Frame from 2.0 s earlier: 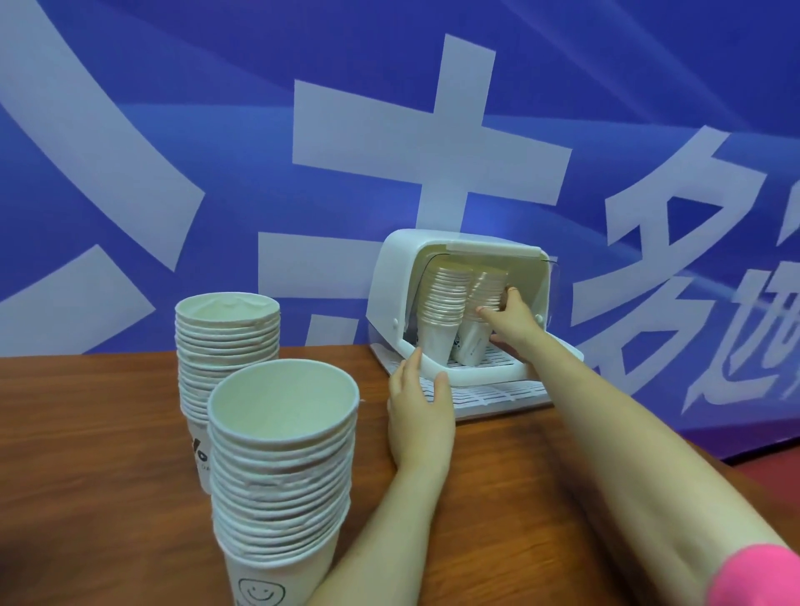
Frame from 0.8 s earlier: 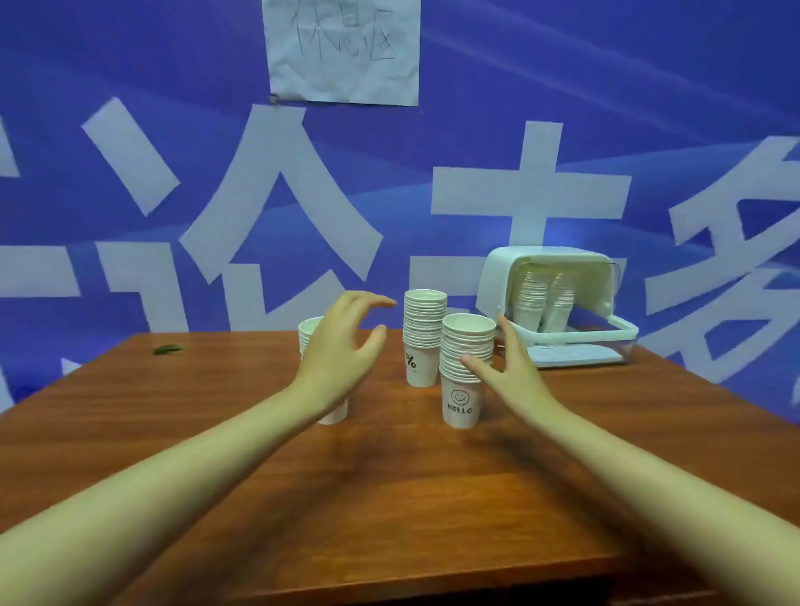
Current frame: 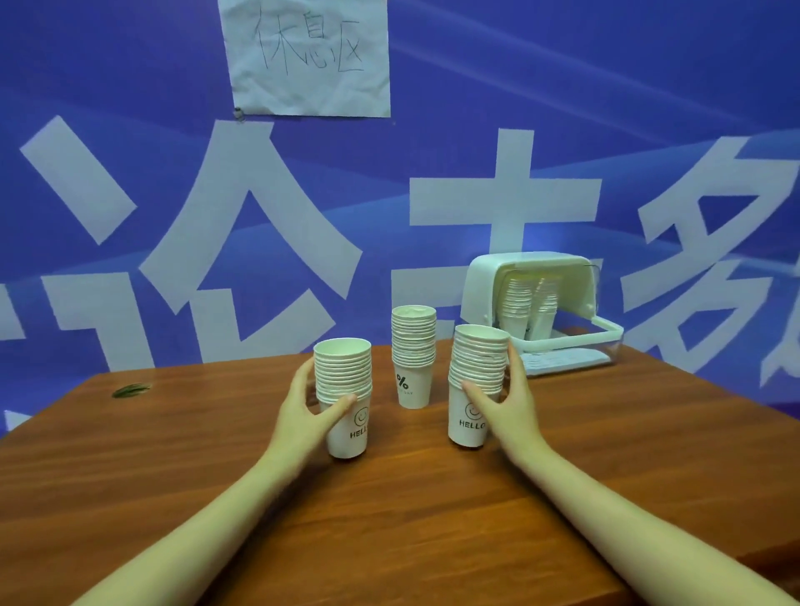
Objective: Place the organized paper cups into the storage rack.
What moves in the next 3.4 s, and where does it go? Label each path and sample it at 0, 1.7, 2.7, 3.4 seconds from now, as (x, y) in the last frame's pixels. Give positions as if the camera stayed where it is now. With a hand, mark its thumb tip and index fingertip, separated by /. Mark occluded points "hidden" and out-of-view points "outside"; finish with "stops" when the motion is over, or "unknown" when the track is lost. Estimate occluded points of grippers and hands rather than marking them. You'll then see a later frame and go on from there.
short stack of HELLO paper cups: (344, 397) (533, 312) (526, 312) (526, 313)
tall stack of HELLO paper cups: (476, 385) (632, 343) (576, 310) (574, 311)
left hand: (353, 394)/(326, 351) (548, 320)/(511, 291) (527, 316)/(527, 290) (526, 318)/(525, 293)
right hand: (461, 384)/(493, 334) (621, 330)/(665, 315) (563, 310)/(578, 295) (561, 314)/(587, 292)

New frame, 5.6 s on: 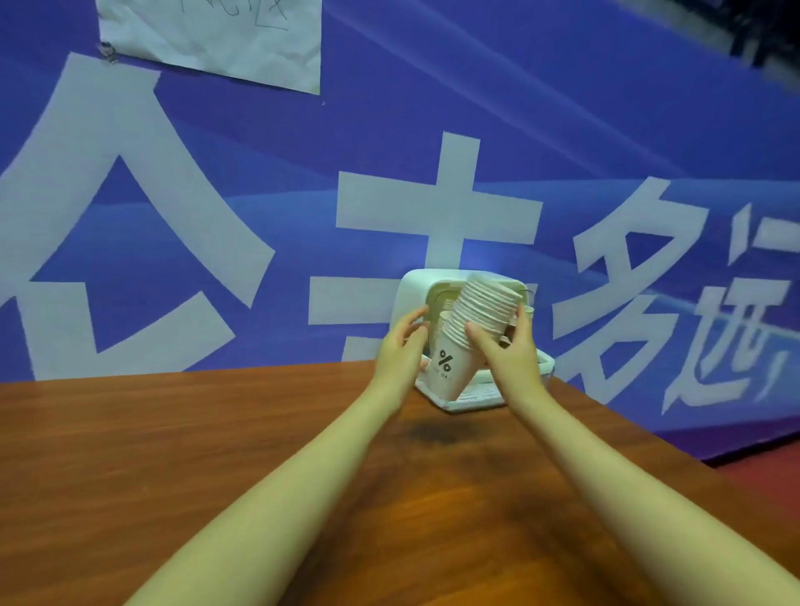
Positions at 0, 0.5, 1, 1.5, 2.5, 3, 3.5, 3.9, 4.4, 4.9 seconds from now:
stack of paper cups with % logo: (468, 337) (500, 327) (488, 342) stops
clear rack lid with white handle: (483, 287) (483, 287) (483, 287) (483, 287) (485, 299) (485, 301) (486, 301) (485, 306) (485, 307) (488, 319)
left hand: (421, 329)/(427, 308) (442, 378)/(445, 350) (447, 378)/(451, 356) (447, 377)/(448, 355) (444, 377)/(446, 355) (437, 371)/(431, 348) stops
right hand: (466, 325)/(505, 292) (493, 323)/(522, 297) (479, 339)/(515, 310) (500, 305)/(518, 289) (519, 307)/(504, 292) (500, 322)/(503, 300) (513, 325)/(509, 293) (515, 332)/(515, 307) (514, 332)/(511, 307) (519, 350)/(520, 324)

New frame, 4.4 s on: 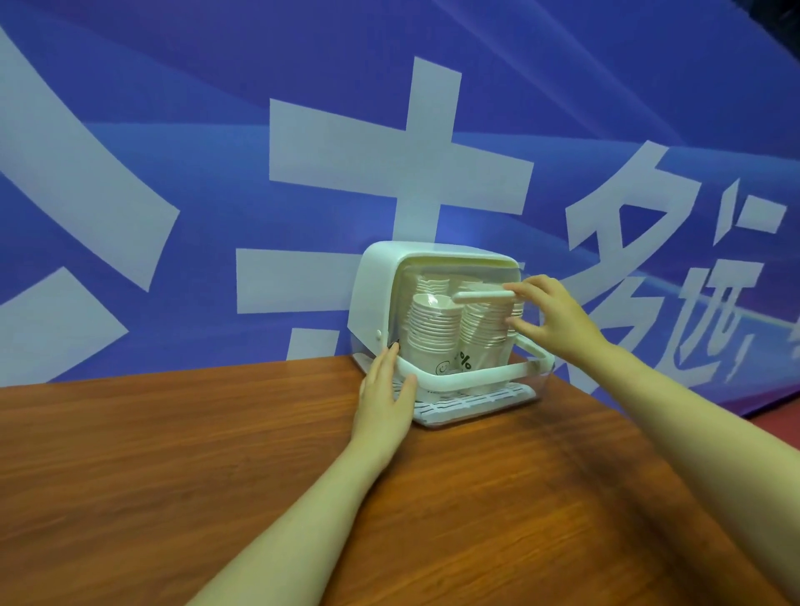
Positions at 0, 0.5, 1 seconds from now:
clear rack lid with white handle: (469, 289) (474, 304) (478, 317)
right hand: (507, 320)/(504, 288) (518, 345)/(515, 310) (505, 351)/(516, 329)

